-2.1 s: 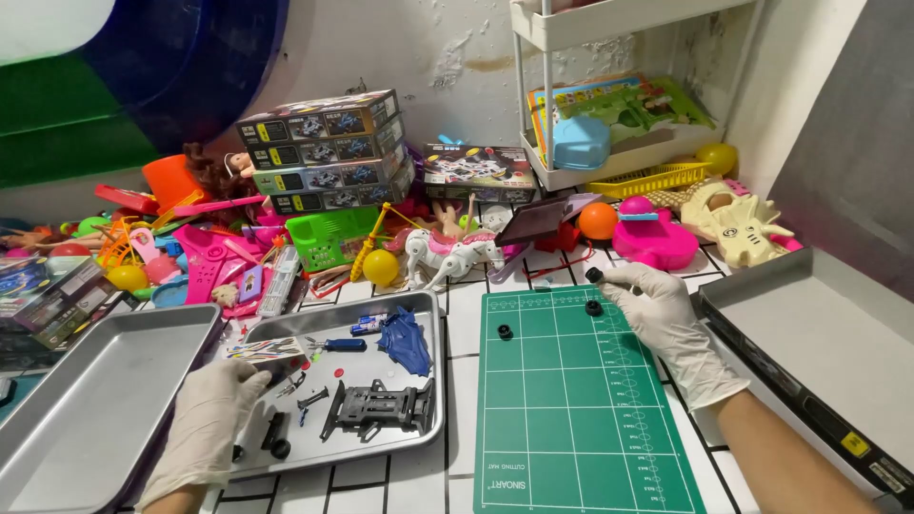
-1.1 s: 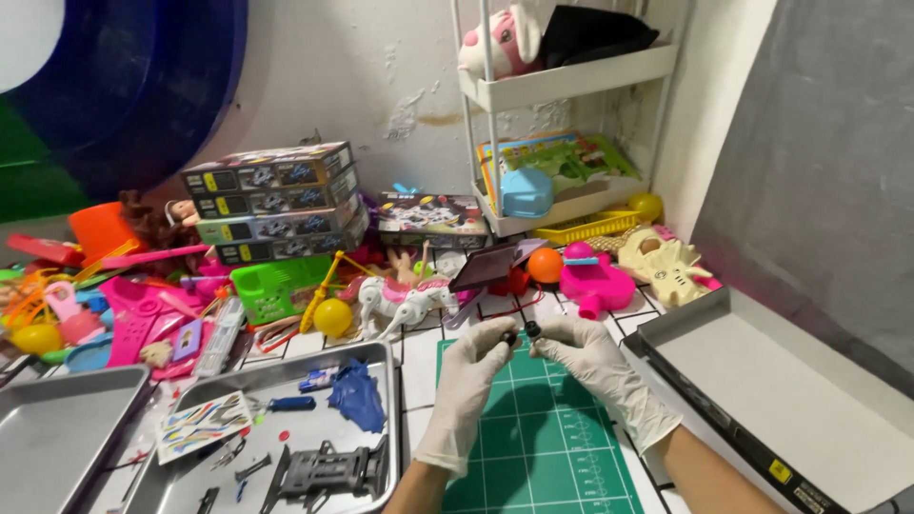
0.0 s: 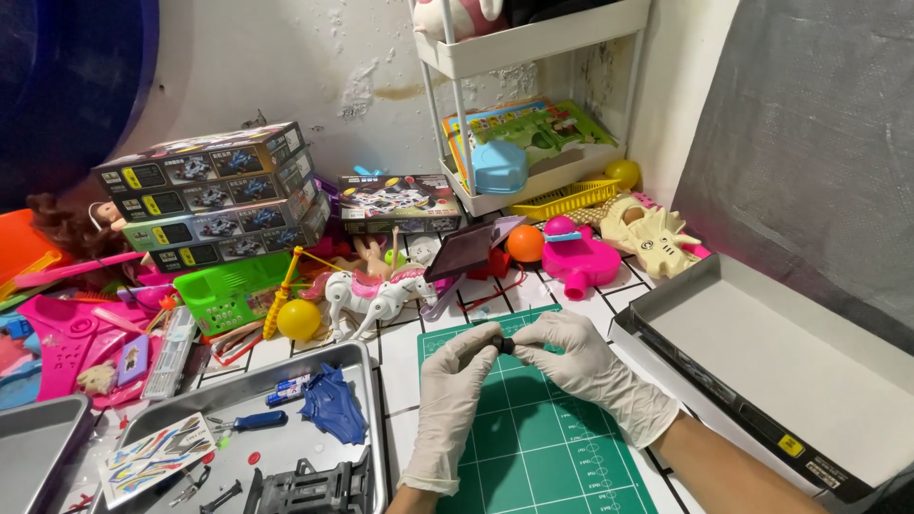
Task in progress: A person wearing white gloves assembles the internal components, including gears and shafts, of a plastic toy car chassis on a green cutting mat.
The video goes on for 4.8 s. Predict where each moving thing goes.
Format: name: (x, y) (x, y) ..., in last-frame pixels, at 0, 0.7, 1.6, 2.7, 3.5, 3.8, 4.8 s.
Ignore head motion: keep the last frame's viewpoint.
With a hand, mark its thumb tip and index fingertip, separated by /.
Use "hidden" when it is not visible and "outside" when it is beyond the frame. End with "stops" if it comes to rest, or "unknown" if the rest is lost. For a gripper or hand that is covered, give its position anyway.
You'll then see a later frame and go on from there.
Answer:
right hand: (515, 354)/(509, 342) (515, 360)/(511, 351) (506, 351)/(499, 353) (502, 348)/(506, 367) (503, 342)/(499, 338) (502, 343)/(504, 357) (510, 345)/(504, 347)

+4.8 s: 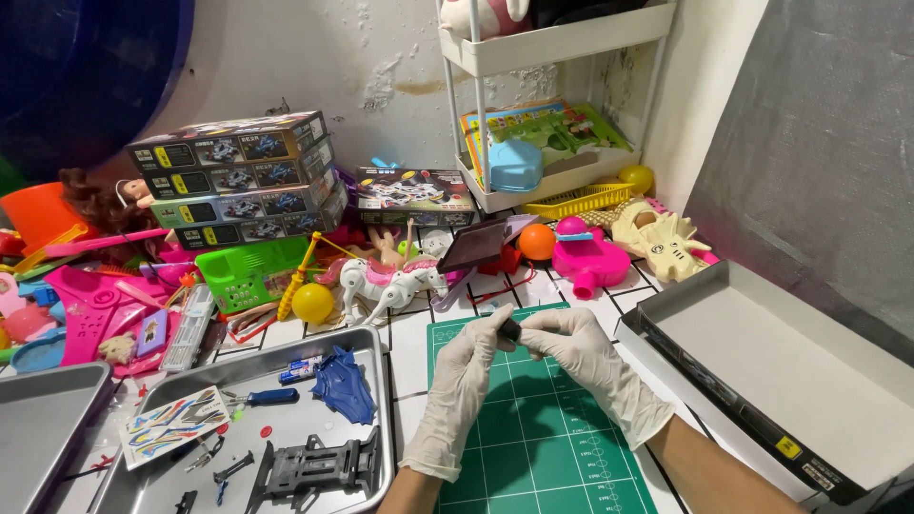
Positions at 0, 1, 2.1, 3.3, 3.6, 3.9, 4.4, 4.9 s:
small black wheel hub: (511, 330) (509, 342) (508, 350) (516, 358) (518, 359) (518, 351) (512, 352) (511, 365)
black rubber tire: (508, 330) (506, 342) (507, 350) (514, 358) (517, 359) (516, 351) (511, 352) (509, 365)
left hand: (492, 333)/(511, 313) (499, 333)/(508, 328) (500, 336)/(508, 338) (516, 358)/(507, 348) (518, 357)/(507, 345) (514, 346)/(507, 327) (505, 338)/(509, 337) (504, 349)/(511, 351)
right hand: (520, 336)/(514, 337) (515, 349)/(514, 346) (517, 353)/(513, 354) (521, 360)/(514, 356) (523, 360)/(515, 356) (525, 353)/(523, 351) (519, 355)/(518, 354) (516, 362)/(516, 365)

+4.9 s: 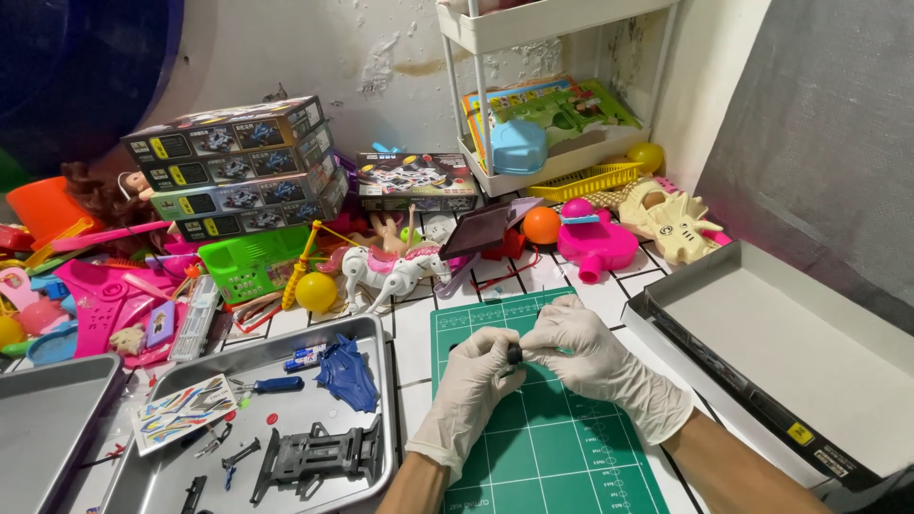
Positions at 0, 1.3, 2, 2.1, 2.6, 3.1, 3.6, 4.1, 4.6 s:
small black wheel hub: (514, 354) hidden (517, 332) (517, 337) (516, 331) (512, 325) (515, 330) (513, 321) hidden
black rubber tire: (513, 354) hidden (517, 332) (517, 337) (516, 331) (510, 325) (513, 330) (512, 321) hidden
left hand: (508, 338)/(514, 340) (456, 323)/(500, 282) (514, 336)/(517, 321) (516, 341)/(518, 324) (517, 343)/(517, 318) (513, 337)/(513, 312) (513, 340)/(511, 320) (511, 330)/(510, 306) (511, 331)/(512, 318)
right hand: (520, 351)/(520, 355) (496, 385)/(505, 400) (533, 328)/(533, 340) (534, 329)/(530, 341) (521, 337)/(519, 335) (521, 334)/(519, 325) (525, 337)/(519, 332) (516, 331)/(515, 322) (518, 337)/(513, 332)

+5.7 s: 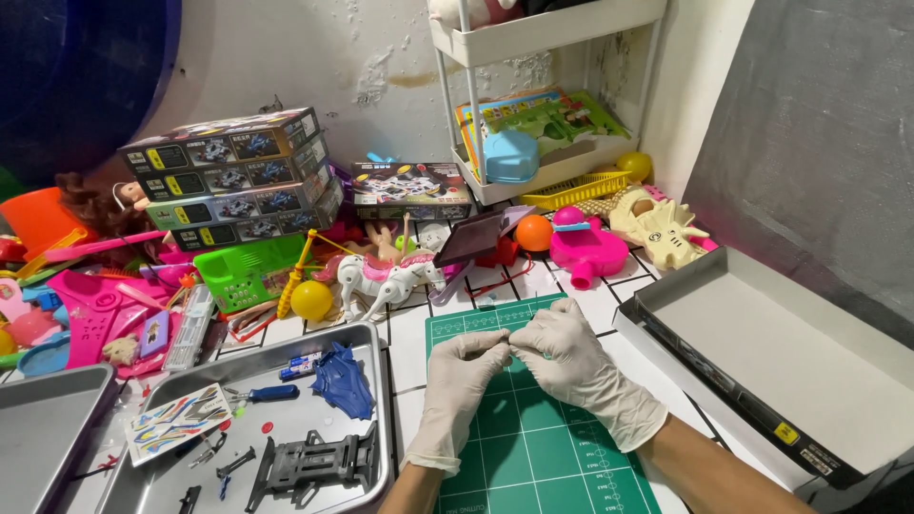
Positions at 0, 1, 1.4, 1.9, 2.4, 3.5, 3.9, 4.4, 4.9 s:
left hand: (512, 347)/(510, 335) (506, 333)/(502, 312) (510, 347)/(504, 327) (505, 332)/(500, 321) (508, 335)/(501, 321) (507, 345)/(505, 321) (507, 344)/(507, 323) (509, 349)/(505, 332) (487, 332)/(487, 304)

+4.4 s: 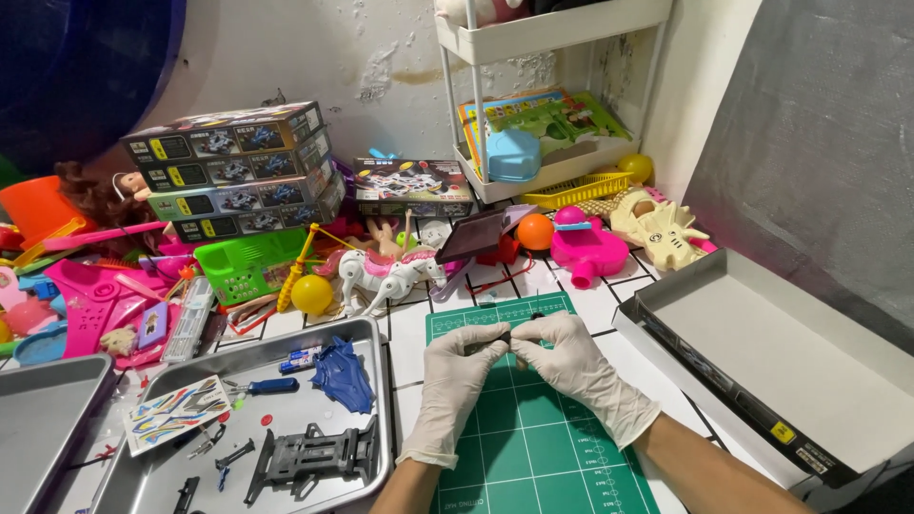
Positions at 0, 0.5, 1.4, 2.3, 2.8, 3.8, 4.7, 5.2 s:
small black wheel hub: (506, 338) (490, 319) (494, 319) (515, 331) (516, 336) stops
black rubber tire: (506, 338) (490, 319) (494, 319) (515, 331) (516, 336) stops
left hand: (509, 344)/(505, 327) (488, 327)/(488, 299) (499, 321)/(494, 294) (520, 341)/(514, 316) (514, 325)/(522, 325) (508, 331)/(524, 348) (516, 343)/(528, 335) (513, 344)/(526, 317)
right hand: (510, 342)/(512, 361) (515, 332)/(502, 333) (529, 304)/(528, 296) (522, 318)/(516, 311) (509, 324)/(506, 305) (513, 331)/(510, 323) stops

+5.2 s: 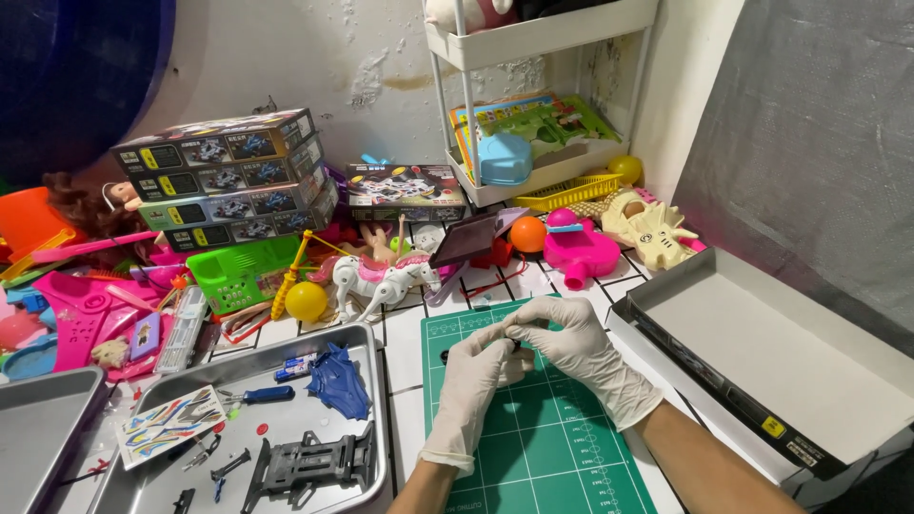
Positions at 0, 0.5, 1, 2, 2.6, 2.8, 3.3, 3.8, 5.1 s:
small black wheel hub: (514, 343) (516, 337) (498, 324) (506, 347) (504, 336) (504, 337) (503, 344) (489, 328) (551, 319)
black rubber tire: (514, 343) (516, 337) (498, 324) (506, 347) (504, 336) (504, 337) (503, 344) (489, 328) (551, 319)
left hand: (508, 346)/(521, 319) (521, 342)/(523, 326) (501, 327)/(500, 308) (503, 338)/(509, 338) (499, 329)/(504, 323) (499, 326)/(504, 323) (504, 337)/(503, 328) (492, 327)/(486, 310) (443, 311)/(451, 300)
right hand: (507, 334)/(504, 322) (514, 319)/(514, 308) (513, 318)/(515, 302) (524, 351)/(512, 363) (513, 339)/(495, 343) (505, 338)/(495, 343) (504, 341)/(498, 350) (511, 328)/(504, 321) (550, 304)/(548, 301)

